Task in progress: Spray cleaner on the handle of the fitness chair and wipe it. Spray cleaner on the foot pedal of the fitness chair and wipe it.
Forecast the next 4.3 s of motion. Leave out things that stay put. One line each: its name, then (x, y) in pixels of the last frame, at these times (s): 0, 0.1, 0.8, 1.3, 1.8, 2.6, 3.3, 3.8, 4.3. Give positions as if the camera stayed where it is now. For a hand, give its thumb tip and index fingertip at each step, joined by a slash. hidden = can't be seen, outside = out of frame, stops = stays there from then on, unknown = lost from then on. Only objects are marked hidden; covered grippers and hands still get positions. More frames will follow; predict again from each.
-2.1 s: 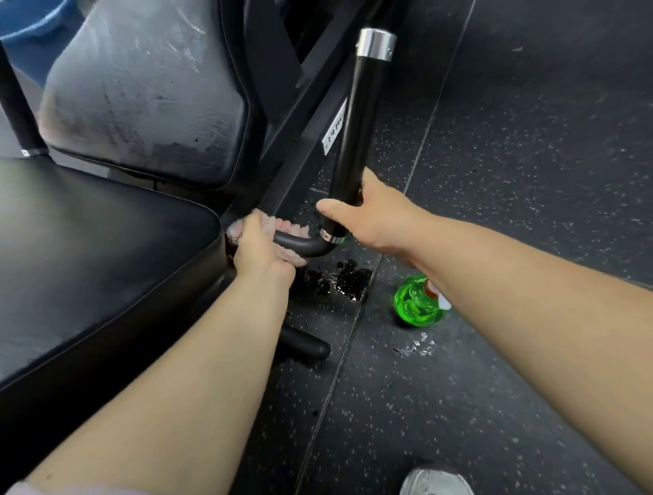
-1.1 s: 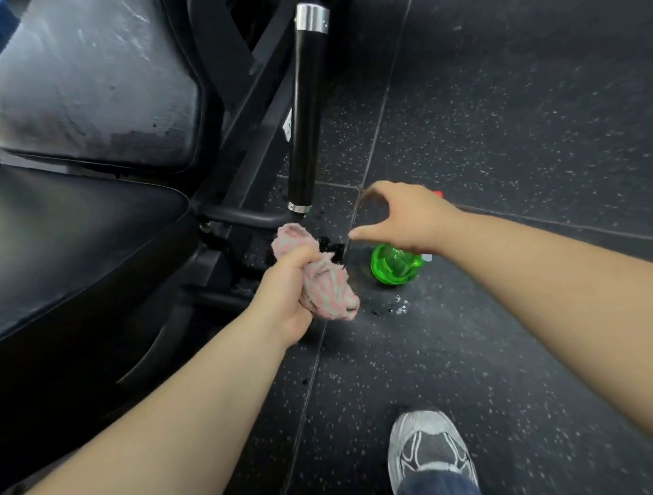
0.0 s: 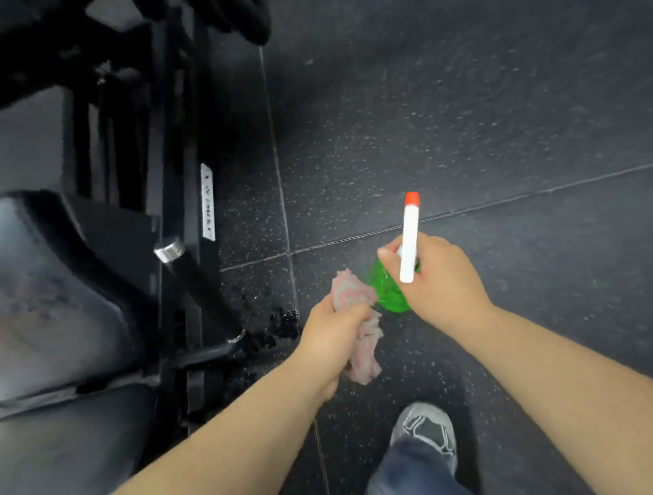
pink striped cloth: (358, 325) (392, 305) (615, 34) (454, 65) (447, 124) (355, 67) hidden hidden hidden
green spray bottle: (396, 278) (449, 255) outside (483, 132) (451, 181) (381, 137) hidden hidden hidden
left hand: (373, 309)/(374, 308) (409, 292)/(410, 291) (640, 44)/(652, 32) (452, 76)/(457, 70) (445, 131)/(449, 131) (351, 66)/(366, 76) unknown
right hand: (382, 247)/(392, 262) (445, 213)/(451, 233) outside (509, 93)/(511, 115) (473, 146)/(472, 164) (393, 74)/(412, 78) unknown

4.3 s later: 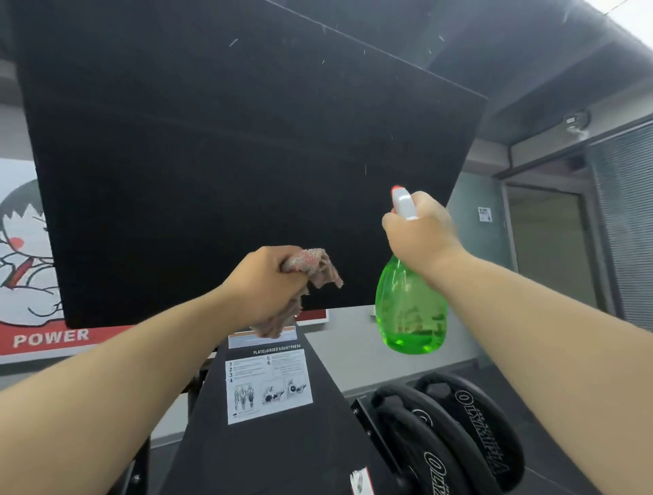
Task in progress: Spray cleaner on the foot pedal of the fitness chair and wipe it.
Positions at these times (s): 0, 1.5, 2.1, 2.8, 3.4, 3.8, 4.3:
pink striped cloth: (301, 281) (140, 311) (260, 350) outside outside outside (473, 459)
green spray bottle: (410, 289) (177, 474) (365, 427) outside outside outside outside
left hand: (296, 276)/(311, 282) (144, 290)/(168, 290) (257, 339)/(275, 342) (512, 487)/(534, 488) outside outside (467, 450)/(469, 443)
right hand: (392, 209)/(398, 217) (196, 320)/(208, 319) (340, 309)/(351, 305) (531, 473)/(542, 480) outside outside (476, 419)/(466, 441)

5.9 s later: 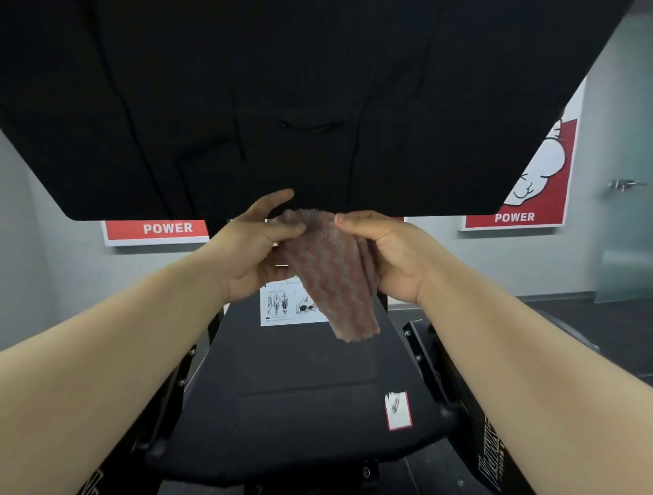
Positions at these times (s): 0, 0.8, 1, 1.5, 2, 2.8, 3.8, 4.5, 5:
pink striped cloth: (332, 270) (323, 260) (333, 250) (333, 266) (305, 283) (301, 297) (315, 278) (306, 217) outside
left hand: (307, 227)/(301, 189) (319, 199)/(313, 167) (307, 196)/(304, 178) (308, 227)/(308, 208) (306, 234)/(312, 204) (311, 253)/(315, 234) (295, 241)/(286, 253) (313, 180)/(309, 171) outside
right hand: (331, 221)/(335, 223) (352, 223)/(348, 227) (367, 213)/(361, 213) (365, 202)/(357, 231) (343, 262)/(341, 267) (331, 273)/(321, 258) (343, 248)/(349, 247) (314, 186)/(304, 170) outside

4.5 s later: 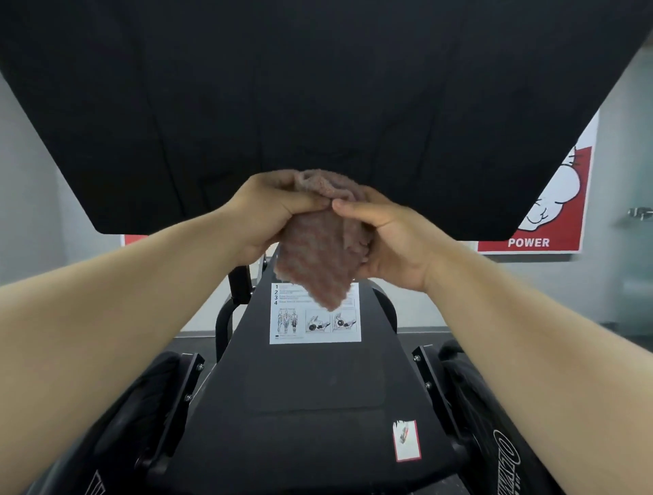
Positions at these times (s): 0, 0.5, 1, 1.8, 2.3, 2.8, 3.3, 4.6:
pink striped cloth: (321, 240) (458, 23) outside outside outside (626, 14) outside (566, 11)
left hand: (330, 205)/(326, 196) outside outside outside outside outside outside outside
right hand: (330, 211)/(321, 196) outside outside outside outside (610, 58)/outside (639, 11)/outside (554, 53)/outside

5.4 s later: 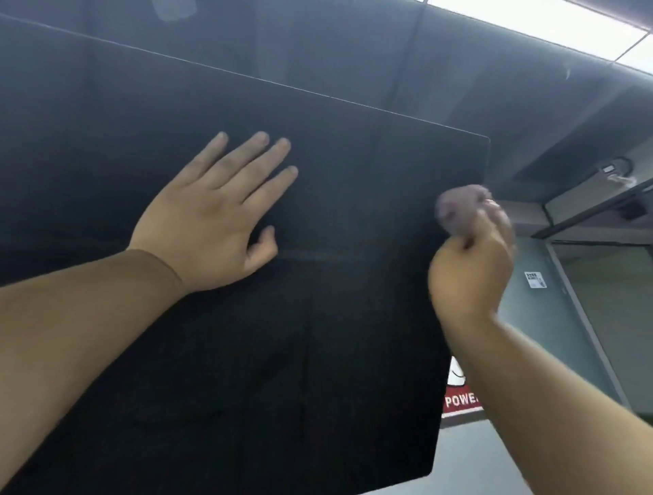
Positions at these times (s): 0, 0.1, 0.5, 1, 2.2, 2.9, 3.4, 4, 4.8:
pink striped cloth: (461, 208) (451, 209) (380, 222) (338, 217) (304, 170) (294, 112) (278, 109) (210, 79) (202, 255)
left hand: (268, 219)/(284, 158) (268, 217)/(285, 158) (268, 215)/(280, 158) (262, 212)/(276, 157) (267, 219)/(260, 129) (287, 128)/(287, 94) (257, 117)/(279, 108) (181, 82)/(210, 74) (183, 260)/(214, 250)
right hand: (458, 234)/(442, 209) (441, 241)/(449, 207) (392, 249)/(393, 202) (364, 246)/(360, 201) (305, 210)/(290, 153) (376, 128)/(369, 95) (372, 141)/(380, 99) (310, 178)/(322, 119) (264, 215)/(275, 146)

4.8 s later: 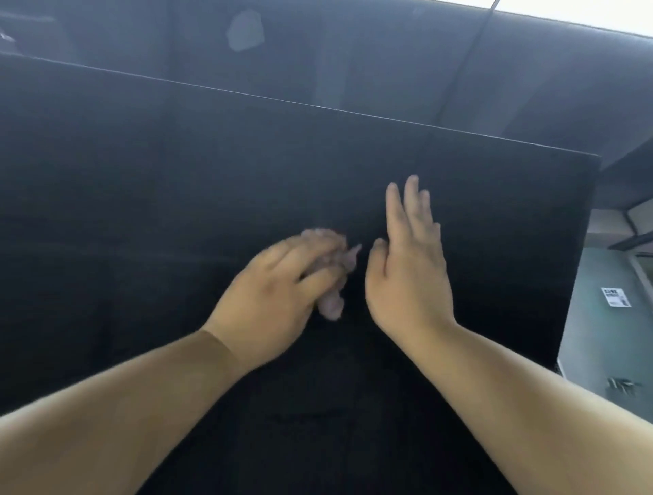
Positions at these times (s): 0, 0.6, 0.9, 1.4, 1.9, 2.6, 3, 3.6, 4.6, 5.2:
pink striped cloth: (330, 272) (263, 274) (230, 132) (210, 118) (145, 124) (212, 297) (133, 187) (103, 273) outside outside
left hand: (317, 277)/(335, 268) (255, 264)/(276, 257) (196, 142)/(229, 117) (168, 141)/(192, 113) (117, 145)/(149, 106) (200, 284)/(228, 275) (102, 213)/(136, 180) (71, 283)/(115, 248) outside outside
right hand: (382, 237)/(395, 176) (322, 242)/(323, 175) (319, 221)/(323, 160) (317, 236)/(330, 176) (254, 196)/(273, 123) (260, 262)/(266, 194) (210, 236)/(220, 171) (166, 245)/(175, 176) (91, 311)/(93, 241) outside

